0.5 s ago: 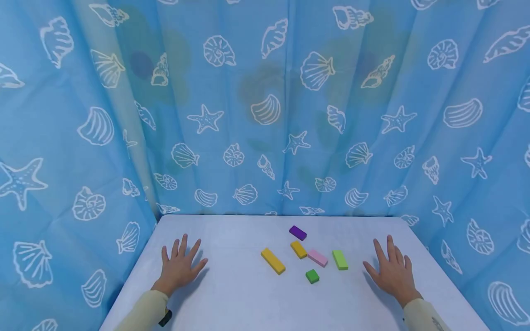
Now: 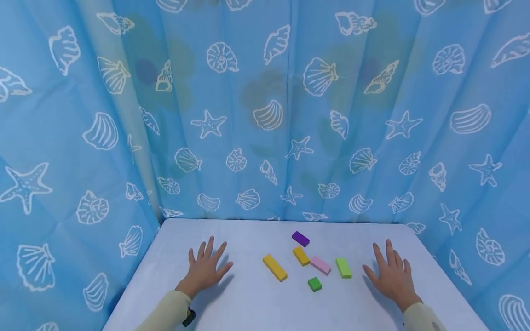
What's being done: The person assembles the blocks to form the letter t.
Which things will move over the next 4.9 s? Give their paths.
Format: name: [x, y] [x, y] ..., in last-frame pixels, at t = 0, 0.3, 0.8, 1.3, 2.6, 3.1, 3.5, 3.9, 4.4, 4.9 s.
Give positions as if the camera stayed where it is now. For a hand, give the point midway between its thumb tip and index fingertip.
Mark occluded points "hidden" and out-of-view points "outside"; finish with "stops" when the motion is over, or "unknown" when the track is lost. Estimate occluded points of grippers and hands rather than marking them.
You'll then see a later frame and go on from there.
left hand: [234, 251] [244, 247] [267, 252] [276, 256] [280, 264] [277, 261] [273, 261] stops
right hand: [370, 254] [369, 252] [364, 251] [358, 250] [340, 242] [327, 240] [318, 242] [306, 242] [299, 247] [301, 249]

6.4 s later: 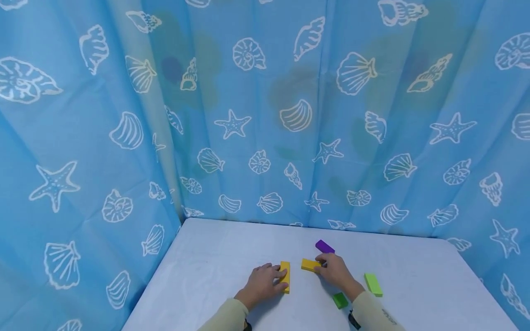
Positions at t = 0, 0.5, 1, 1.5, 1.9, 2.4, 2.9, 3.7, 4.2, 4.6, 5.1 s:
short yellow block: [311, 265] [309, 263] [304, 259] [297, 255] [291, 253] [282, 253] [278, 254] stops
right hand: [316, 260] [316, 258] [311, 255] [305, 251] [300, 249] [291, 249] [288, 250] stops

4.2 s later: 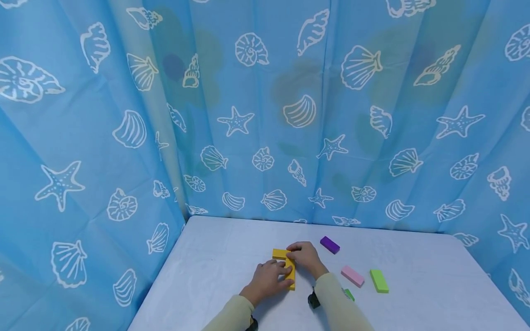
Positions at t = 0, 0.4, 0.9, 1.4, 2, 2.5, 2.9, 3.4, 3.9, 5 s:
right hand: [291, 249] [291, 249] [291, 249] [291, 249] [291, 249] [294, 245] [303, 241] [314, 233] [325, 231] [334, 240]

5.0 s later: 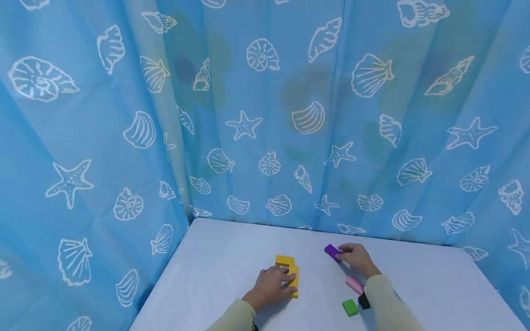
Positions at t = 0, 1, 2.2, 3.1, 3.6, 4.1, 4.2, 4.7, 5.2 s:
purple block: [334, 253] [332, 252] [331, 253] [329, 254] [325, 254] [319, 255] [317, 255] [313, 256] [310, 257]
right hand: [339, 248] [338, 250] [339, 252] [337, 251] [332, 250] [326, 252] [325, 252] [320, 252] [317, 253]

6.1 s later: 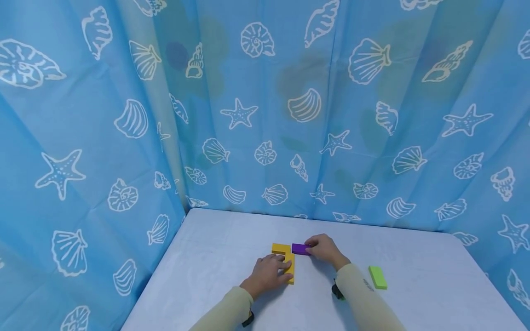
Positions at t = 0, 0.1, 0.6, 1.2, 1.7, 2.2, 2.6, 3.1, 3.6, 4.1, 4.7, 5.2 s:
right hand: [308, 244] [308, 244] [307, 245] [306, 246] [306, 246] [306, 246] [307, 244] [319, 242] [325, 243] [335, 241] [342, 252] [345, 258]

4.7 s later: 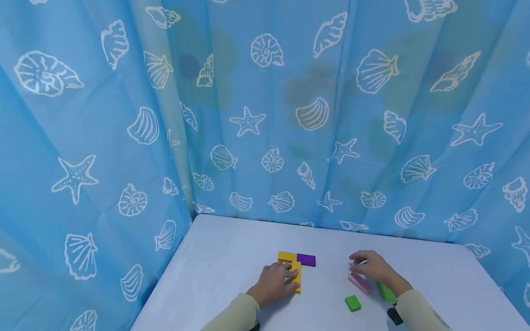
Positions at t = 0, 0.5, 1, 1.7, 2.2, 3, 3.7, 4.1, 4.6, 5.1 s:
pink block: [359, 283] [359, 283] [357, 280] [354, 276] [355, 275] [348, 269] [344, 262] [339, 254] [331, 247] [324, 244]
right hand: [350, 261] [353, 267] [352, 271] [350, 265] [352, 268] [347, 261] [345, 255] [341, 248] [335, 241] [328, 240]

